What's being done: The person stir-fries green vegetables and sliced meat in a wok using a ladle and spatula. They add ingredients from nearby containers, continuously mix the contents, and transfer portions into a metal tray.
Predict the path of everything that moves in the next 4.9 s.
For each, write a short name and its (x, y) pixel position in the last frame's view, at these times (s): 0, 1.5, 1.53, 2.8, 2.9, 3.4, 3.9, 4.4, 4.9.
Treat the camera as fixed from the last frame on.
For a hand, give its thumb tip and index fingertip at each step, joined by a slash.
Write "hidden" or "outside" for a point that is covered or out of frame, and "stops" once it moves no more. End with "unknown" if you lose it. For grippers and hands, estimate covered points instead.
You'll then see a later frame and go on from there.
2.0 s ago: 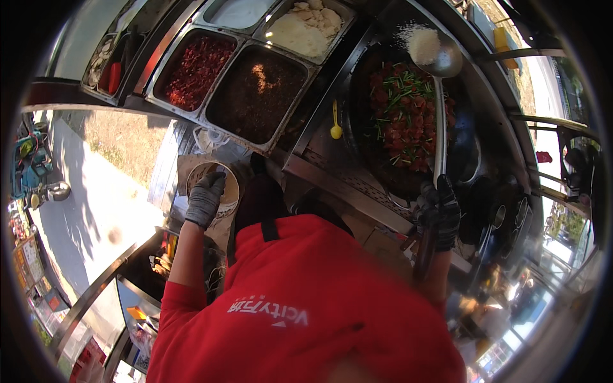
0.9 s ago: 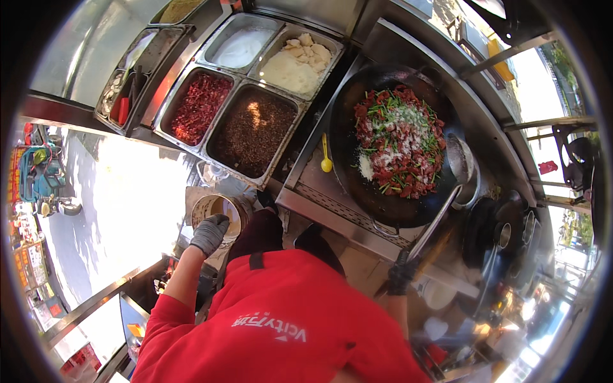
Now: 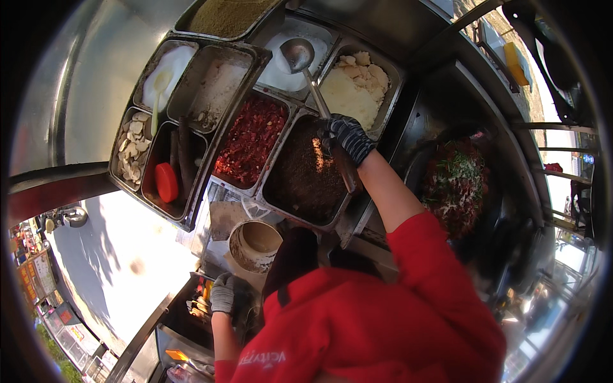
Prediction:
long steel ladle with wooden handle: (318, 100) (447, 217) (447, 217) (420, 209) (430, 214) (424, 212) (432, 204) (436, 209) (437, 211)
flat metal spatula with wooden handle: hidden (438, 268) (438, 268) (458, 241) (452, 219) (446, 223) (463, 220) (479, 218) (474, 207)
left hand: (230, 277)/(229, 274) (411, 254)/(407, 242) (412, 254)/(407, 242) (401, 256)/(398, 230) (409, 257)/(413, 231) (401, 264)/(400, 236) (411, 251)/(412, 224) (415, 250)/(416, 223) (416, 248)/(419, 220)
right hand: (326, 120)/(318, 119) (443, 261)/(445, 258) (442, 261)/(444, 258) (463, 253)/(458, 240) (457, 226)/(457, 221) (454, 225)/(448, 228) (465, 222)/(465, 218) (478, 225)/(477, 224) (470, 218)/(471, 213)

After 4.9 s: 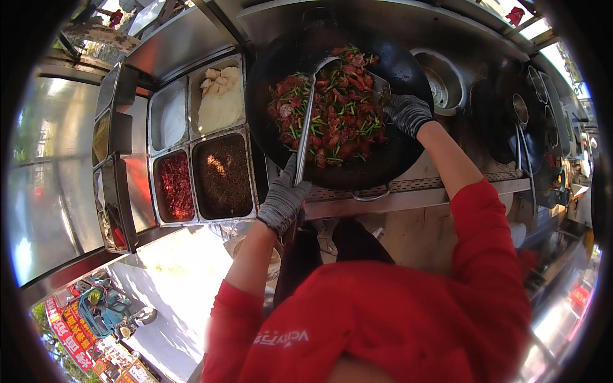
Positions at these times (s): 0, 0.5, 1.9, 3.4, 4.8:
long steel ladle with wooden handle: (306, 134) (209, 175) (286, 162) (289, 137) (283, 132)
flat metal spatula with wooden handle: (382, 92) (416, 143) (392, 87) (413, 94) (380, 136)
left hand: (306, 185)/(297, 156) (174, 252)/(177, 219) (299, 230)/(281, 201) (302, 185)/(284, 161) (299, 201)/(282, 170)
right hand: (385, 107)/(390, 101) (450, 180)/(447, 164) (419, 100)/(420, 89) (402, 91)/(408, 87) (380, 118)/(372, 132)

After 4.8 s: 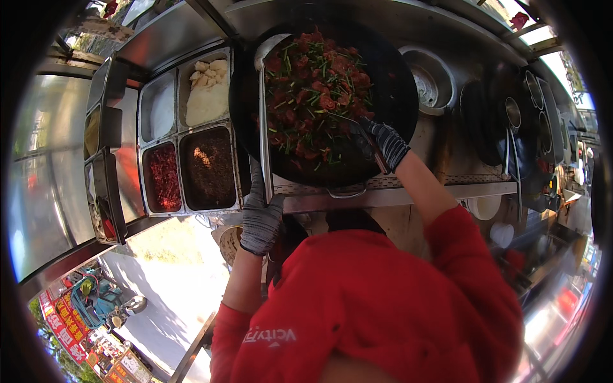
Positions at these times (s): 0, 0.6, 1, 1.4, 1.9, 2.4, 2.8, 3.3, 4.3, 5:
long steel ladle with wooden handle: (263, 129) (240, 135) (275, 140) (278, 151) (275, 127) (281, 117) (250, 160) (241, 158) (239, 162) (244, 164)
flat metal spatula with wooden handle: (362, 134) (418, 134) (359, 104) (375, 126) (400, 98) (386, 81) (372, 113) (355, 143) (371, 165) (371, 165)
left hand: (277, 196)/(261, 166) (256, 192)/(240, 166) (287, 204)/(273, 175) (295, 208)/(283, 181) (288, 176)/(273, 150) (287, 170)/(276, 145) (233, 223)/(230, 188) (198, 206)/(205, 182) (213, 235)/(208, 214) (230, 219)/(222, 214)
right hand: (362, 116)/(354, 129) (439, 145)/(439, 138) (368, 109)/(366, 108) (372, 124)/(381, 128) (413, 103)/(420, 101) (399, 89)/(405, 94) (393, 155)/(389, 135) (369, 166)/(372, 159) (367, 196)/(362, 194) (427, 186)/(444, 178)

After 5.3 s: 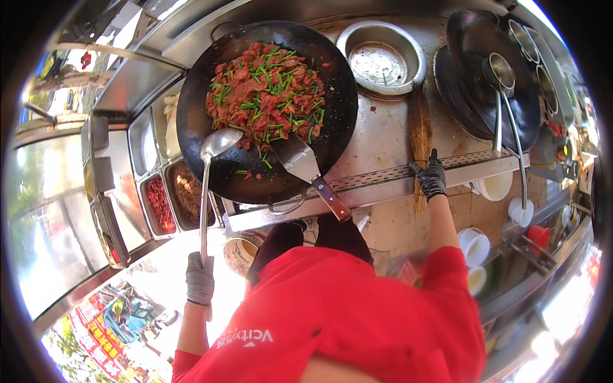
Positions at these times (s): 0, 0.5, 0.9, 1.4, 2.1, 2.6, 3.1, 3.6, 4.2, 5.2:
long steel ladle with wooden handle: (205, 203) (185, 176) (191, 146) (209, 155) (201, 157) (214, 154) (211, 162) (216, 165) (198, 166) (211, 174)
flat metal spatula with wooden handle: (309, 173) (307, 167) (311, 136) (280, 110) (272, 120) (278, 103) (273, 110) (298, 100) (314, 100) (292, 147)
left hand: (210, 257)/(204, 257) (200, 221)/(201, 221) (203, 181)/(194, 170) (219, 194)/(206, 173) (213, 199)/(194, 174) (227, 200)/(212, 175) (225, 207)/(211, 183) (223, 211)/(210, 185) (216, 214)/(199, 192) (227, 217)/(218, 198)
right hand: (414, 165)/(434, 149) (333, 191)/(336, 161) (375, 154)/(370, 148) (298, 110)/(315, 107) (296, 120)/(306, 111) (296, 116)/(307, 107) (299, 121)/(306, 117) (333, 116)/(334, 102) (359, 103)/(363, 95) (322, 151)/(324, 147)

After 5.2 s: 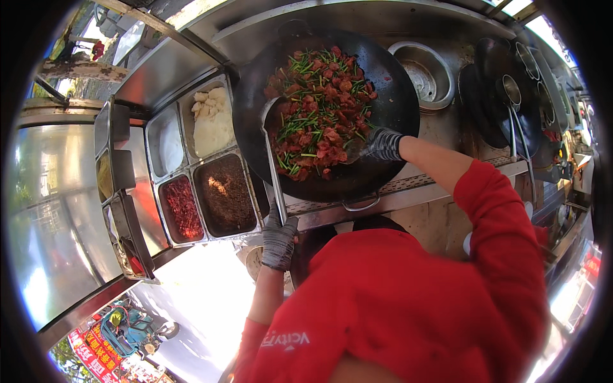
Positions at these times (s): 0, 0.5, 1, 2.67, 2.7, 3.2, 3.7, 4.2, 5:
long steel ladle with wooden handle: (274, 172) (267, 135) (288, 141) (284, 145) (281, 147) (218, 214) (265, 183) (245, 155) (276, 159)
flat metal spatula with wooden handle: (356, 150) (352, 121) (369, 120) (355, 89) (356, 92) (395, 167) (399, 125) (385, 90) (396, 117)
left hand: (294, 217)/(278, 197) (281, 187)/(262, 158) (299, 174)/(290, 163) (294, 175)/(284, 157) (290, 182)/(279, 161) (205, 264)/(202, 233) (251, 223)/(250, 196) (258, 191)/(242, 172) (285, 190)/(273, 174)
right hand: (379, 155)/(379, 152) (373, 125)/(368, 143) (376, 125)/(382, 122) (369, 108)/(369, 101) (372, 115)/(371, 106) (432, 194)/(428, 177) (427, 144)/(429, 136) (407, 101)/(409, 94) (414, 124)/(419, 118)

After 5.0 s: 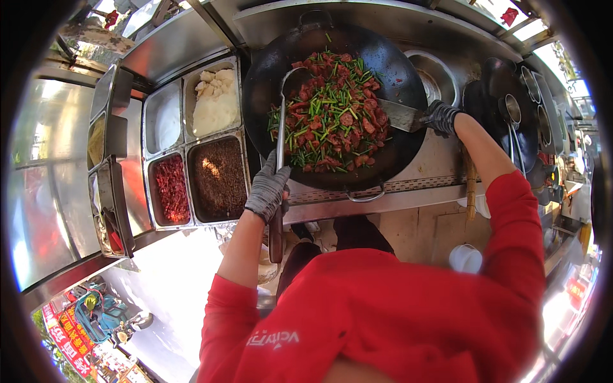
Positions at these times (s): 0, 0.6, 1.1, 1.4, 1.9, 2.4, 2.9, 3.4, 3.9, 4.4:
long steel ladle with wooden handle: (281, 142) (297, 130) (295, 146) (281, 138) (296, 154) (304, 122) (280, 157) (292, 132) (304, 146) (296, 155)
flat metal spatula with wooden handle: (404, 117) (371, 85) (380, 112) (371, 93) (380, 128) (370, 112) (413, 151) (375, 115) (353, 127) (356, 139)
left hand: (287, 175)/(275, 158) (301, 164)/(289, 143) (305, 181)/(289, 162) (290, 193)/(272, 162) (311, 192)/(294, 170) (303, 177)/(290, 146) (288, 199)/(272, 175) (297, 180)/(280, 151) (311, 189)/(294, 163) (305, 199)/(287, 172)
right hand: (421, 125)/(426, 120) (390, 96)/(395, 93) (387, 112)/(390, 118) (377, 104)/(380, 97) (388, 133)/(385, 127) (376, 102)/(365, 113) (424, 151)/(429, 151) (380, 113)/(376, 124) (362, 131)/(365, 125) (360, 145)/(361, 141)

